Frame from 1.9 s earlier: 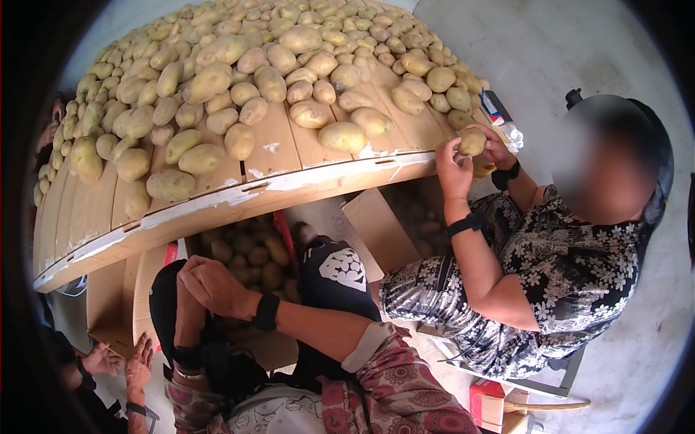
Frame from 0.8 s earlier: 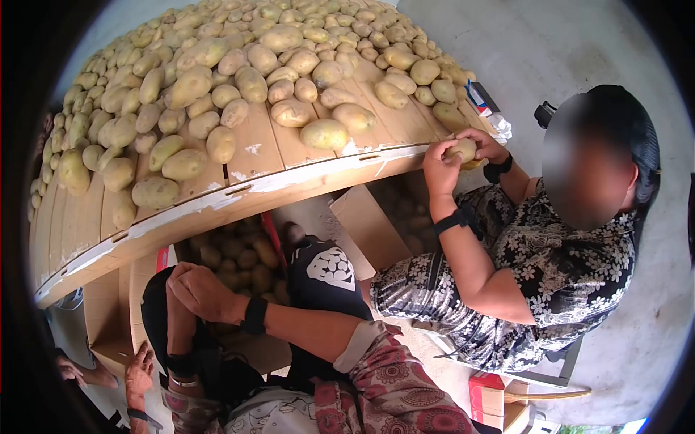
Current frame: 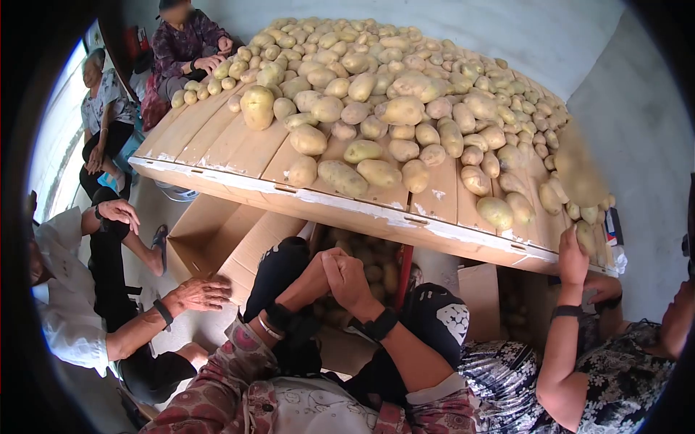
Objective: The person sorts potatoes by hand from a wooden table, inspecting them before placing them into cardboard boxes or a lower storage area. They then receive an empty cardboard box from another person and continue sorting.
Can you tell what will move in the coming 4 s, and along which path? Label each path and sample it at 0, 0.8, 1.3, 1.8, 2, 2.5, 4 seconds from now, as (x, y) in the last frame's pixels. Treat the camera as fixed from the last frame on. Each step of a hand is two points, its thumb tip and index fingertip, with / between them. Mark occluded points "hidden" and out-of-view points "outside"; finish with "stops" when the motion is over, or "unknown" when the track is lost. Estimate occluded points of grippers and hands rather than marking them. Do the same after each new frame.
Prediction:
large knobby yellow potato: (257, 106) (257, 106) (257, 106) (257, 106) (257, 106) (257, 106) (213, 129)
long speckled potato: (342, 178) (342, 178) (342, 178) (348, 174) (350, 173) (356, 170) (240, 117)
greenish yellow potato: (363, 151) (363, 151) (363, 151) (363, 151) (363, 151) (349, 140) (277, 125)
left hand: (348, 272)/(347, 267) (342, 263)/(347, 253) (335, 183)/(320, 150) (357, 203)/(352, 162) (359, 196)/(363, 164) (342, 179)/(354, 157) (227, 159)/(205, 135)
right hand: (326, 255)/(325, 268) (318, 269)/(325, 273) (408, 208)/(432, 189) (402, 190)/(433, 145) (401, 190)/(421, 141) (357, 193)/(376, 142) (241, 151)/(256, 123)

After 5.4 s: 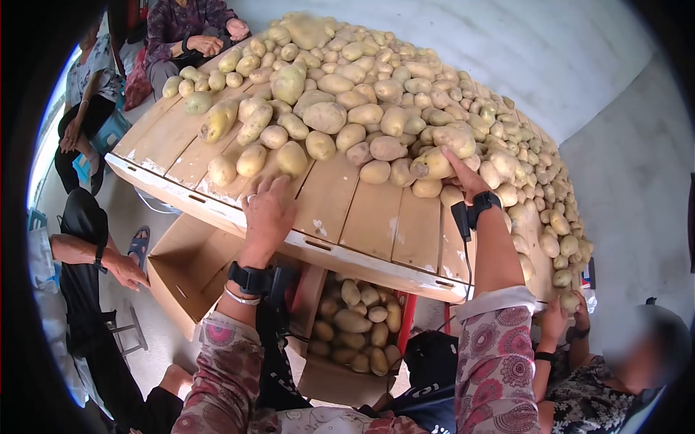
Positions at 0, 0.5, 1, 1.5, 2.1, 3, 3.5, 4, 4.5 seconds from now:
small pale potato: (223, 169) (223, 169) (223, 169) (223, 169) (223, 169) (211, 164) (193, 138) (182, 156) (182, 156)
long speckled potato: (254, 124) (254, 124) (254, 124) (254, 124) (254, 124) (254, 124) (230, 100) stops
smooth oval yellow potato: (252, 161) (252, 161) (252, 161) (252, 161) (252, 161) (235, 148) (211, 121) (203, 134) (203, 134)
greenish yellow potato: (291, 158) (276, 156) (276, 156) (276, 156) (276, 156) (276, 156) (231, 128) stops
large tapered golden potato: (432, 164) (379, 170) (300, 129) (286, 125) (286, 125) (286, 125) (257, 91) stops
large rough tan potato: (454, 139) (454, 139) (454, 139) (454, 139) (381, 171) (336, 126) (310, 101) (310, 113) (310, 113)
blemished yellow potato: hidden hidden hidden (325, 173) (313, 171) (289, 156) (255, 123) stops
round dusty potato: hidden hidden hidden hidden hidden (301, 162) (279, 161) (259, 159) (259, 159)
left hand: (293, 208)/(289, 178) (344, 232)/(345, 188) (314, 194)/(302, 159) (328, 208)/(338, 181) (334, 215)/(336, 191) (268, 189)/(235, 138) (247, 157)/(234, 124) (325, 209)/(329, 194) (299, 181)/(301, 172)
right hand: (442, 147)/(442, 157) (394, 144)/(387, 150) (321, 156)/(312, 124) (448, 220)/(458, 203) (368, 167)/(382, 173) (288, 181)/(306, 137) (254, 146)/(278, 108) (439, 127)/(460, 124) (440, 132)/(456, 138)

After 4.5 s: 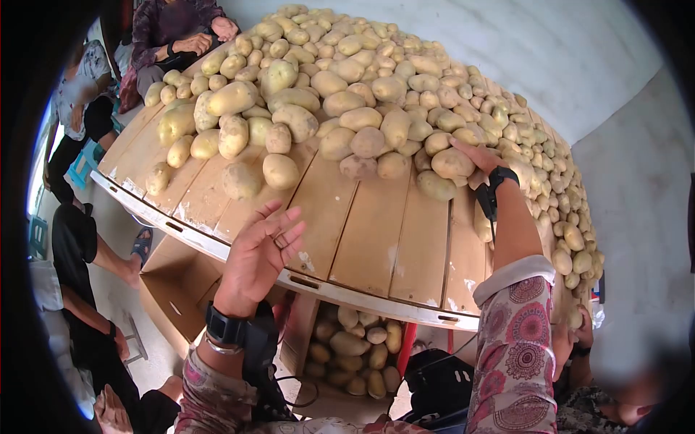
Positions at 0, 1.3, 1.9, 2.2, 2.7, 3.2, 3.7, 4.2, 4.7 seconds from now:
large oval tan potato: (453, 164) (313, 179) stops
pinkish brown potato: hidden (342, 220) (353, 221) (353, 212) (354, 213) (354, 213) (354, 213) (354, 213) (337, 214)
slender greenish potato: hidden (375, 188) (375, 188) (375, 188) (375, 188) (375, 188) (375, 188) (375, 188) (355, 187)
oblong yellow-green potato: hidden hidden hidden hidden hidden hidden hidden (382, 230) (364, 218)
left hand: (273, 218)/(279, 201) (343, 282)/(358, 238) (326, 255)/(322, 206) (348, 275)/(359, 230) (352, 286)/(369, 255) (342, 289)/(351, 256) (350, 302)/(362, 271) (357, 296)/(372, 257) (353, 295)/(351, 247)
right hand: (450, 141)/(467, 145) (459, 245)/(473, 224) (410, 147)/(429, 137) (442, 158)/(454, 154) (429, 160)/(454, 144) (431, 151)/(453, 141) (410, 165)/(430, 164) (395, 228)/(419, 180) (355, 242)/(375, 172)

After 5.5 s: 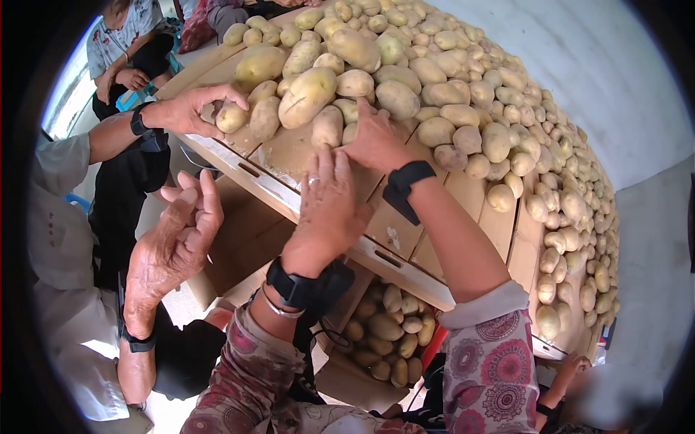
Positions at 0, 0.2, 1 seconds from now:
slender greenish potato: (347, 111) (349, 105) (364, 105)
oblong yellow-green potato: (352, 135) (356, 137) (373, 137)
left hand: (365, 205)/(336, 152) (332, 181)/(307, 141) (402, 235)/(402, 185)
right hand: (331, 156)/(370, 100) (329, 151)/(369, 94) (521, 147)/(518, 159)

